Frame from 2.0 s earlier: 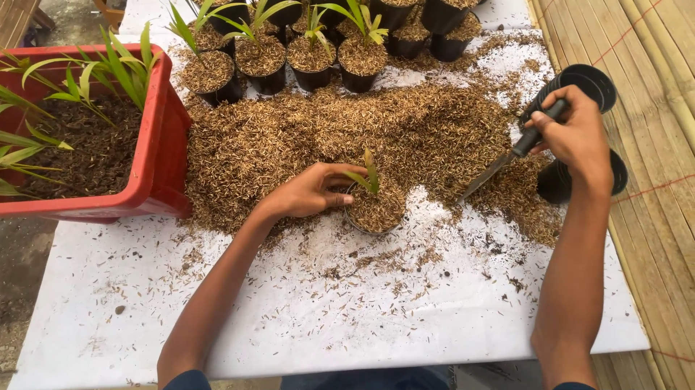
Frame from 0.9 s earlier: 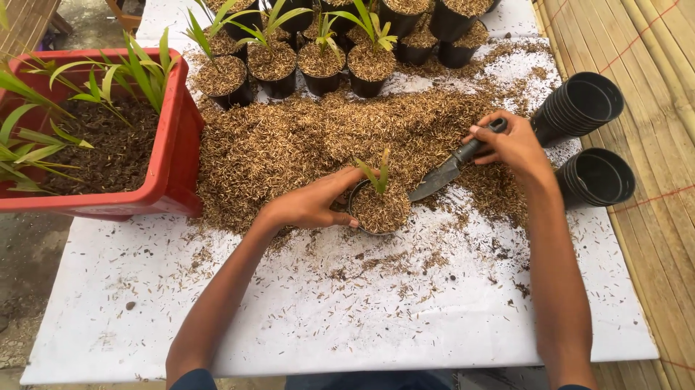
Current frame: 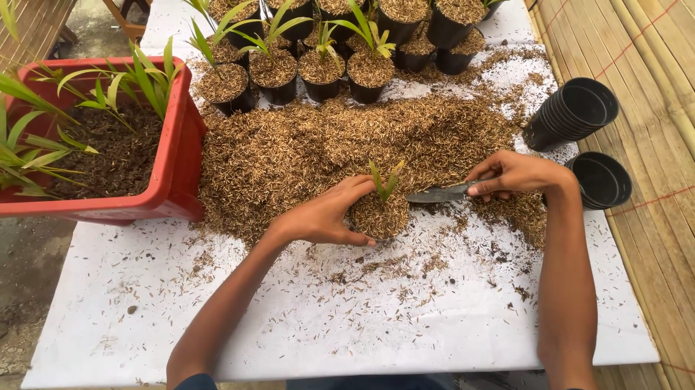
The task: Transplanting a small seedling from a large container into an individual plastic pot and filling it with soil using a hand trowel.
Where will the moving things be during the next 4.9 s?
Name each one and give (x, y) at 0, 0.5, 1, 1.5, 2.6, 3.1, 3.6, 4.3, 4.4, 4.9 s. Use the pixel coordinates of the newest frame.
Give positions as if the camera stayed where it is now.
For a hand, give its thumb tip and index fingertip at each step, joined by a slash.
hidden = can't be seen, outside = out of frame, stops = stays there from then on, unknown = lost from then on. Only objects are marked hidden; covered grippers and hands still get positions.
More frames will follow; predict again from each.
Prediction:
hand trowel: (453, 193) (459, 184) (458, 198) (466, 180) (465, 175) stops
left hand: (371, 248)/(383, 183) (366, 244)/(388, 198) (359, 238)/(395, 189) (362, 241)/(392, 187) (362, 241)/(387, 195) (359, 238)/(384, 208) (359, 241)/(386, 212) (359, 240)/(385, 201) (359, 240)/(383, 203) (351, 229)/(375, 187)
right hand: (474, 193)/(465, 195) (497, 191)/(489, 199) (485, 195)/(505, 209) (483, 182)/(474, 175) (486, 176)/(477, 171) (484, 177)/(476, 171) (483, 177)/(475, 172) stops

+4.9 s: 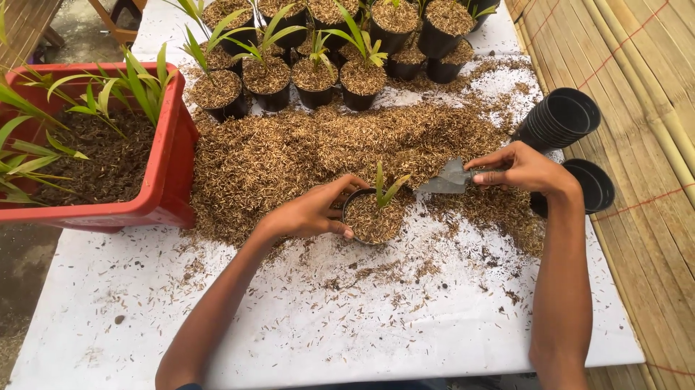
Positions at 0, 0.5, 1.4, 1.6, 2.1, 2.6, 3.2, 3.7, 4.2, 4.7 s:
hand trowel: (455, 178) (449, 176) (432, 181) (434, 178) (435, 177) (427, 176) (425, 175) (433, 188) (426, 191) (426, 196)
left hand: (345, 234)/(369, 193) (339, 234)/(362, 177) (348, 236)/(365, 183) (348, 236)/(367, 183) (349, 239)/(371, 187) (339, 231)/(360, 189) (339, 217)/(359, 186) stops
right hand: (474, 182)/(463, 173) (470, 184)/(459, 168) (448, 192)/(444, 173) (452, 187)/(449, 170) (456, 191)/(452, 172) (450, 189)/(444, 172) (445, 184)/(438, 165) (456, 190)/(439, 175) (449, 194)/(433, 181) (444, 202)/(430, 188)

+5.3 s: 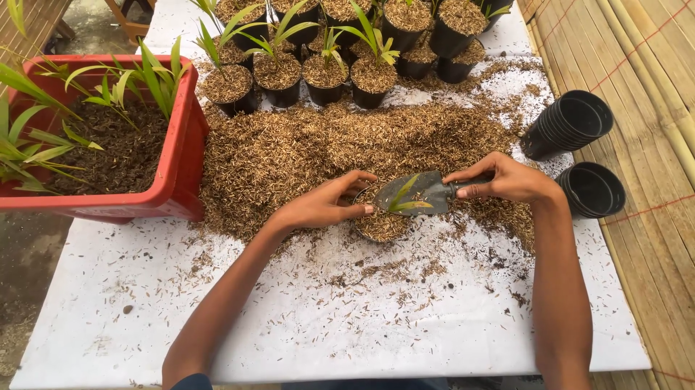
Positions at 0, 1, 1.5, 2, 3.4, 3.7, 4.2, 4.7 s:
hand trowel: (437, 192) (432, 189) (467, 186) (464, 192) (456, 174) (457, 172) (439, 173) (436, 174)
left hand: (366, 211)/(377, 180) (377, 225)/(378, 188) (373, 220)/(371, 185) (356, 201)/(358, 201) (360, 202)/(367, 194) (367, 195)/(378, 190) (361, 202)/(366, 193) (361, 198)/(368, 193)
right hand: (457, 196)/(441, 180) (453, 194)/(438, 180) (484, 189)/(479, 192) (478, 192)/(480, 204) (477, 183)/(467, 167) (478, 183)/(468, 164) (460, 189)/(454, 167) (457, 189)/(450, 165)

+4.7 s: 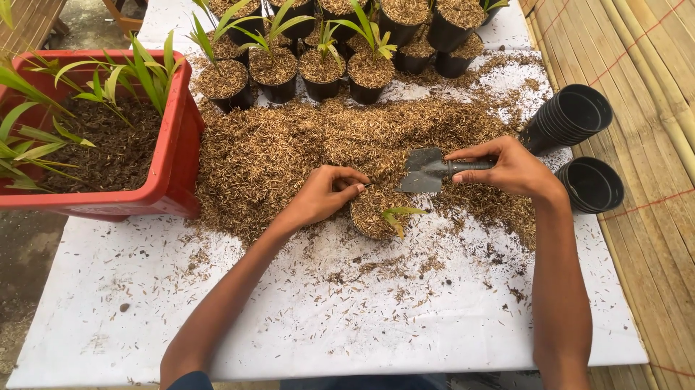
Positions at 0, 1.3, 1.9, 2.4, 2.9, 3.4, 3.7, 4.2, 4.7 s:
left hand: (358, 195)/(366, 190) (356, 194)/(365, 178) (355, 192)/(360, 187) (354, 192)/(360, 186) (351, 202)/(361, 185) (350, 207)/(363, 163) (349, 211)/(367, 174) (346, 205)/(364, 179) (342, 201)/(361, 176)

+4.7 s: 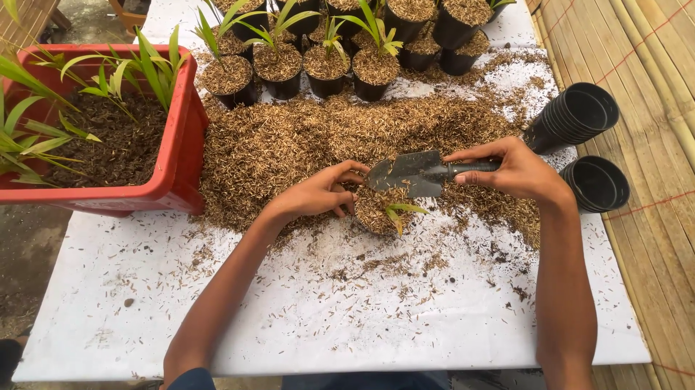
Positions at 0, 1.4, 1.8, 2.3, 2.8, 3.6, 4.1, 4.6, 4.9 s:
hand trowel: (432, 172) (432, 182) (427, 181) (425, 180) (422, 175) (419, 178) (420, 176) (423, 171) (425, 172)
right hand: (456, 181)/(445, 157) (455, 184)/(440, 170) (448, 185)/(435, 171) (447, 181)/(433, 167) (452, 176)/(437, 165) (449, 177)/(434, 168) (452, 176)/(438, 166) stops

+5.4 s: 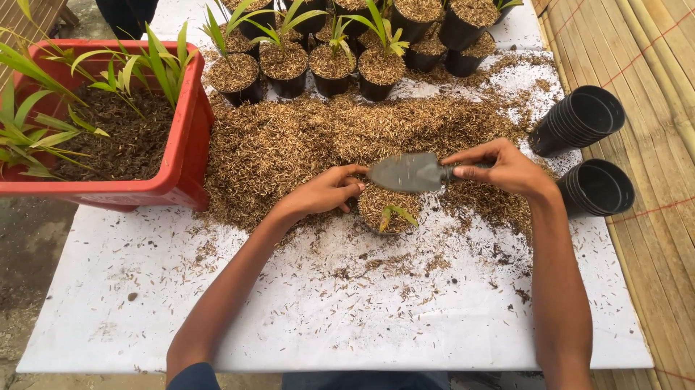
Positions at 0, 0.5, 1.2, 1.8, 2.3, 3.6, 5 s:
hand trowel: (430, 172) (429, 174) (430, 177) (430, 202) (434, 203) (441, 197) (438, 204)
left hand: (359, 190)/(366, 174) (359, 189)/(367, 172) (353, 160)/(347, 126) (361, 200)/(358, 139) (386, 241)/(375, 174) (391, 239)/(372, 175) (392, 245)/(362, 173)
right hand: (460, 176)/(447, 164) (460, 176)/(446, 163) (458, 183)/(449, 189) (452, 227)/(444, 207) (448, 229)/(445, 210) (456, 227)/(459, 205) (470, 226)/(464, 210)

